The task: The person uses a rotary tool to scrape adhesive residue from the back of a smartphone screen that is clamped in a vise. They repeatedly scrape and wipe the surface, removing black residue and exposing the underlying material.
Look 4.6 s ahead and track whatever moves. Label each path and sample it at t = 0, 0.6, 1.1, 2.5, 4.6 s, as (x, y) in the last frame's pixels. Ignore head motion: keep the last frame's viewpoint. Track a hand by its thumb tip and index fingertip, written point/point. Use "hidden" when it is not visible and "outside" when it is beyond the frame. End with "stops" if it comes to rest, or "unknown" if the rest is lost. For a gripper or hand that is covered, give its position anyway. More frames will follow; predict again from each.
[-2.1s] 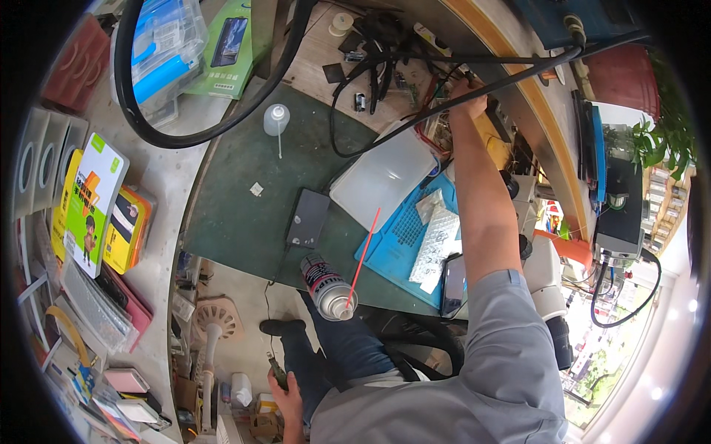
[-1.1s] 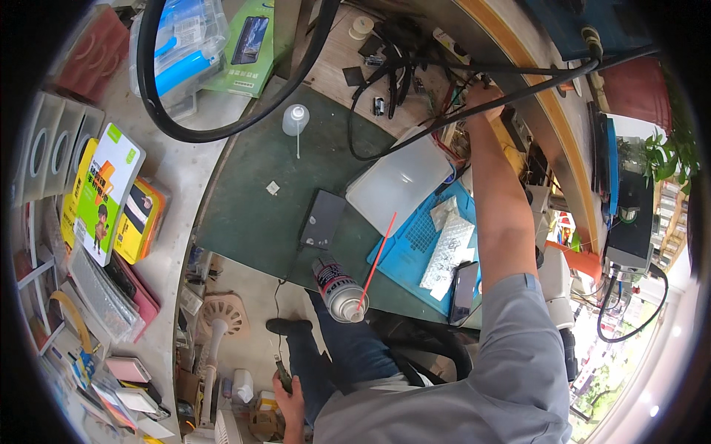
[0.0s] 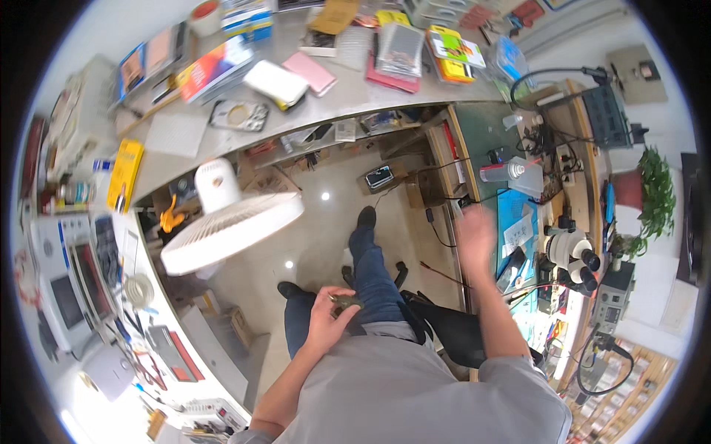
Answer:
green rotary tool: (347, 302) (324, 327) (291, 309) (283, 310) (182, 435)
left hand: (354, 310)/(350, 295) (348, 413)/(356, 413) (369, 416)/(379, 416) (334, 317)/(328, 314) outside/(187, 440)
right hand: (461, 221)/(464, 213) (331, 330)/(325, 321) (294, 318)/(292, 305) (281, 320)/(279, 307) (193, 441)/(189, 433)

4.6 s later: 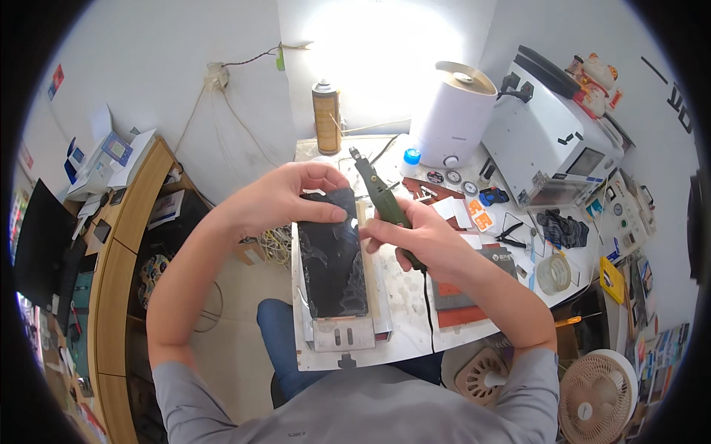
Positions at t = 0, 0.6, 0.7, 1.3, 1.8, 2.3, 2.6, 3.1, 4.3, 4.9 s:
green rotary tool: (387, 206) (382, 200) (374, 201) (372, 194) (367, 204) (385, 188) (417, 184) (436, 195) (465, 272) (461, 268)
black smartphone screen: (332, 255) (340, 273) (341, 275) (340, 265) (345, 269) (345, 269) (345, 269) (332, 271) (334, 248) (334, 248)
left hand: (345, 218)/(349, 195) (324, 210)/(341, 177) (319, 218)/(339, 180) (314, 219)/(335, 170) (294, 230)/(299, 186) (300, 309)/(305, 291) (296, 336)/(291, 311) (323, 366)/(318, 358) (355, 326)/(350, 265) (354, 331)/(350, 271)
right hand: (367, 224)/(372, 222) (358, 223)/(364, 219) (351, 224)/(361, 217) (350, 222)/(352, 215) (353, 232)/(355, 189) (368, 215)/(374, 189) (399, 206)/(402, 189) (425, 216)/(422, 193) (488, 280)/(461, 255) (489, 270)/(459, 252)

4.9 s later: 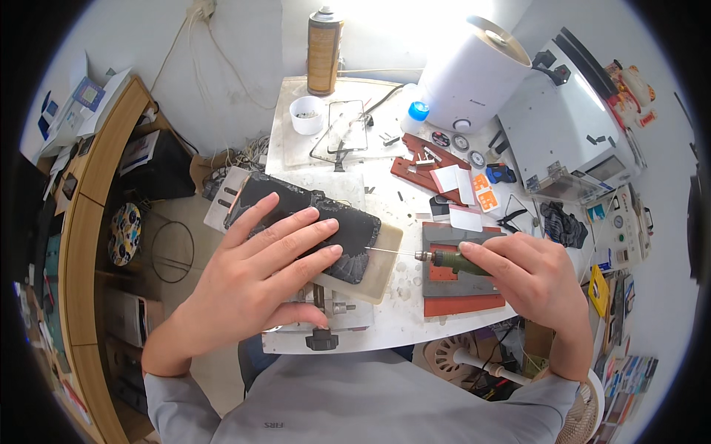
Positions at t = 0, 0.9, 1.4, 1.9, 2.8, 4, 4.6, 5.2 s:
green rotary tool: (467, 262) (466, 260) (462, 268) (460, 280) (461, 280) (493, 276) (484, 291) (477, 271)
right hand: (497, 269)/(470, 245) (496, 266)/(469, 244) (490, 277)/(463, 251) (491, 286)/(465, 265) (481, 295)/(463, 265) (490, 301)/(488, 252) (483, 312)/(484, 267) (490, 291)/(482, 255)

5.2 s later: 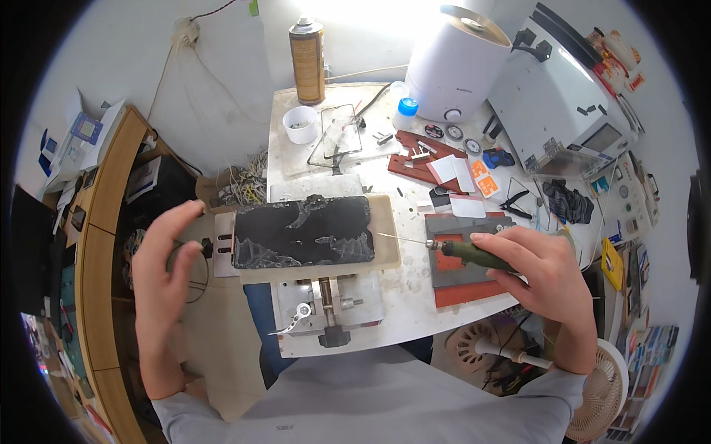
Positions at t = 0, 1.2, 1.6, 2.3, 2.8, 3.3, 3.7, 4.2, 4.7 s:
green rotary tool: (478, 255) (462, 256) (466, 261) (464, 271) (463, 274) (460, 279) (458, 284) (510, 260) (497, 273)
left hand: (208, 256)/(203, 217) (339, 339)/(331, 257) (338, 338)/(333, 255) (337, 338)/(334, 254) (336, 337)/(333, 253) (343, 314)/(335, 253) (342, 279)/(349, 262) (225, 121)/(217, 122) (272, 114)/(276, 105)
right hand: (495, 274)/(479, 238) (488, 269)/(462, 242) (491, 270)/(467, 245) (489, 279)/(465, 256) (490, 282)/(464, 258) (485, 288)/(464, 262) (474, 296)/(458, 266) (504, 293)/(493, 242) (499, 298)/(491, 251)

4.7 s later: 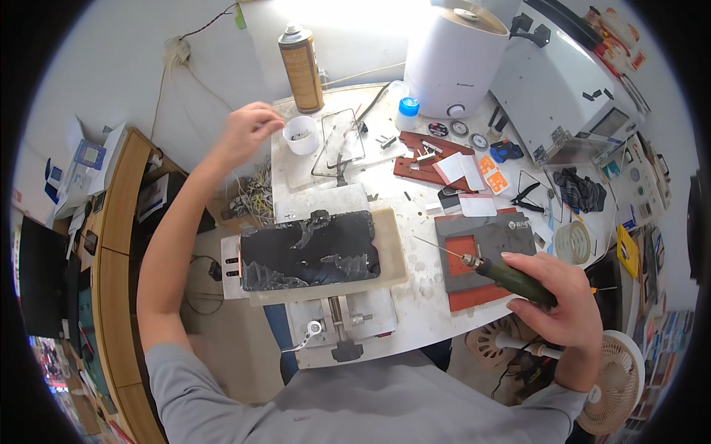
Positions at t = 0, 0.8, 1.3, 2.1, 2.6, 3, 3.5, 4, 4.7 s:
green rotary tool: (511, 279) (485, 261) (480, 250) (479, 257) (481, 260) (477, 267) (471, 273) (465, 282) (454, 302)
left hand: (275, 126)/(279, 116) (219, 288)/(213, 275) (236, 336)/(218, 292) (330, 371)/(314, 277) (331, 369)/(315, 276) (329, 368)/(315, 275) (329, 368)/(315, 274) (328, 368)/(316, 274) (336, 303)/(338, 288)
right hand: (514, 303)/(504, 257) (508, 276)/(486, 242) (506, 267)/(482, 233) (503, 273)/(480, 239) (506, 278)/(484, 243) (505, 277)/(477, 248) (497, 288)/(472, 256) (492, 300)/(469, 265) (473, 317)/(450, 283)

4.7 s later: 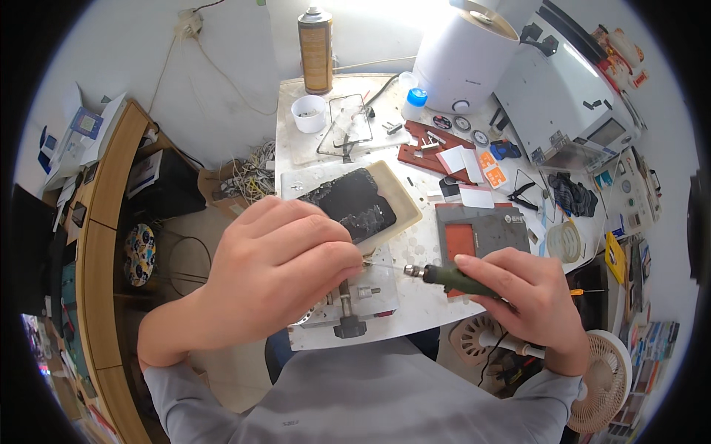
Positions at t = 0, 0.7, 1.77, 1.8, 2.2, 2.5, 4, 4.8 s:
green rotary tool: (460, 280) (498, 257) (478, 221) (475, 217) (457, 189) (456, 189) (458, 218) (461, 232)
black smartphone screen: (328, 215) (328, 215) (328, 243) stops
swivel vise with beige plate: (331, 230) (331, 230) (332, 260) (334, 260) stops
left hand: (344, 275)/(352, 255) (303, 96)/(296, 93) (320, 359)/(303, 357) (331, 361)/(315, 358) (329, 364)/(330, 245) stops
right hand: (476, 297)/(459, 259) (496, 288)/(489, 234) (493, 249)/(480, 201) (492, 245)/(476, 198) (476, 209)/(449, 170) (475, 206)/(447, 171) (481, 231)/(455, 201) (485, 245)/(459, 217)

